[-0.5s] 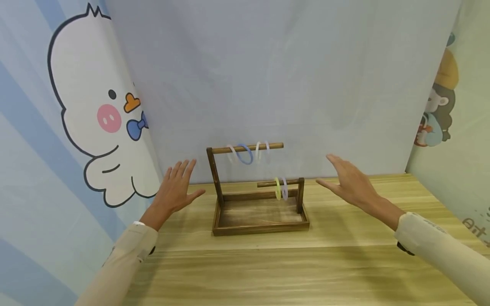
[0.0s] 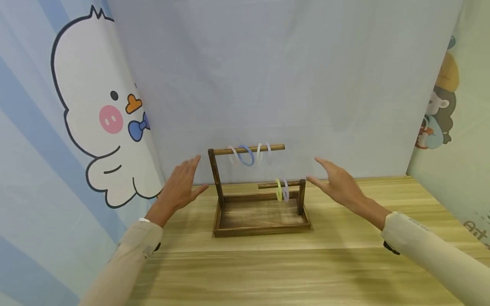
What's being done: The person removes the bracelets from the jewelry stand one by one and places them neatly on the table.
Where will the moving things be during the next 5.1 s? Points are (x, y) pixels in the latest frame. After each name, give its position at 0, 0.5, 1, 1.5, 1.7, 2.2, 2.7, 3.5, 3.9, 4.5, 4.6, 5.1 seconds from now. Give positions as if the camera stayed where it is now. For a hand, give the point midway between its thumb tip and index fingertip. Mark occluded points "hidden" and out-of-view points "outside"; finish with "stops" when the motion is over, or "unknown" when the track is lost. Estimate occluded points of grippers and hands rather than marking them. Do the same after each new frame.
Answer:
pale lilac bracelet: (269, 154) (269, 154) (269, 154) (269, 154) (269, 154) (269, 154) (269, 155) (272, 155) (273, 155) (274, 155) (275, 155) (283, 156)
left hand: (203, 170) (207, 165) (209, 161) (212, 159) stops
right hand: (305, 167) (290, 173) (279, 167) (270, 163) (266, 160) (263, 159) (263, 159) (269, 156) (273, 156) (275, 155) (275, 155) (282, 155)

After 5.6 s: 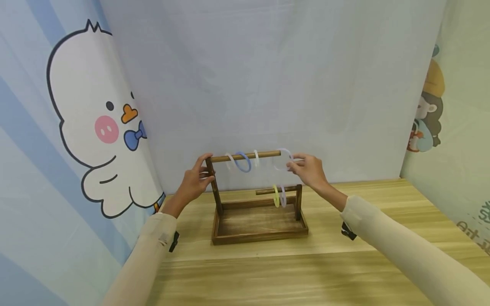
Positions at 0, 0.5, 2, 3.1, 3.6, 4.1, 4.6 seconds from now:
pale lilac bracelet: (284, 160) (286, 165) (252, 194) (235, 229) (230, 240) (225, 248) (223, 251)
right hand: (284, 160) (287, 164) (256, 190) (239, 220) (234, 231) (229, 239) (228, 241)

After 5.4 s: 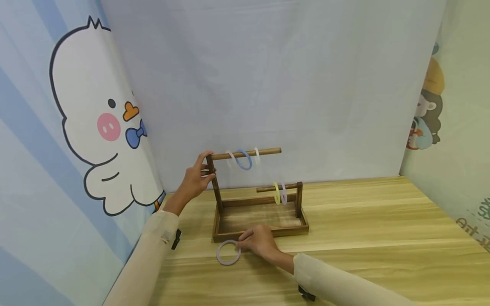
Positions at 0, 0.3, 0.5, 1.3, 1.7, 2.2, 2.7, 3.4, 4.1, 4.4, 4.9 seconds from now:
right hand: (235, 238) (235, 238) (236, 238) (240, 232) (241, 225) (242, 211) (247, 195) (251, 187) (255, 175) (254, 172) (255, 167)

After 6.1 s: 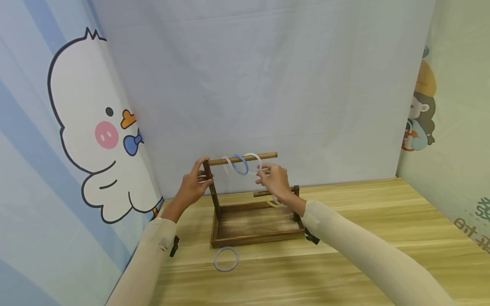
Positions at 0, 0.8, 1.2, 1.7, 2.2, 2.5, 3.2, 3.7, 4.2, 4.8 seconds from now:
white bracelet: (252, 164) (258, 163) (263, 163) (271, 161) (278, 161) (281, 162) (280, 169) (272, 177) (265, 187) (260, 203)
right hand: (253, 168) (260, 167) (264, 167) (272, 166) (280, 165) (282, 166) (281, 174) (275, 180) (269, 189) (265, 202)

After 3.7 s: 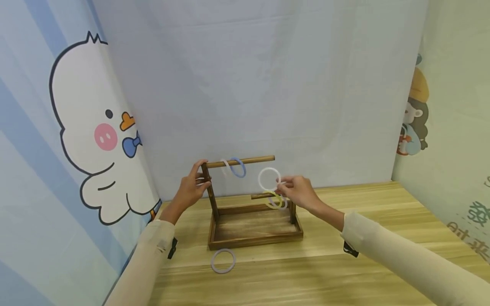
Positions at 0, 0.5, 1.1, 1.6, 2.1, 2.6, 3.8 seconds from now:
white bracelet: (269, 179) (263, 189) (258, 204) (253, 219) (250, 233) (248, 242) (247, 253)
right hand: (272, 182) (267, 191) (262, 204) (258, 218) (257, 228) (254, 238) (251, 245)

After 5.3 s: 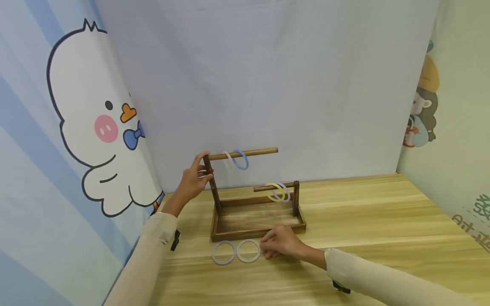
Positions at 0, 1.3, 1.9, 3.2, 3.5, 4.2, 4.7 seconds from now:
right hand: (257, 240) (257, 216) (252, 209) (247, 193) (245, 189) (245, 180) (242, 172)

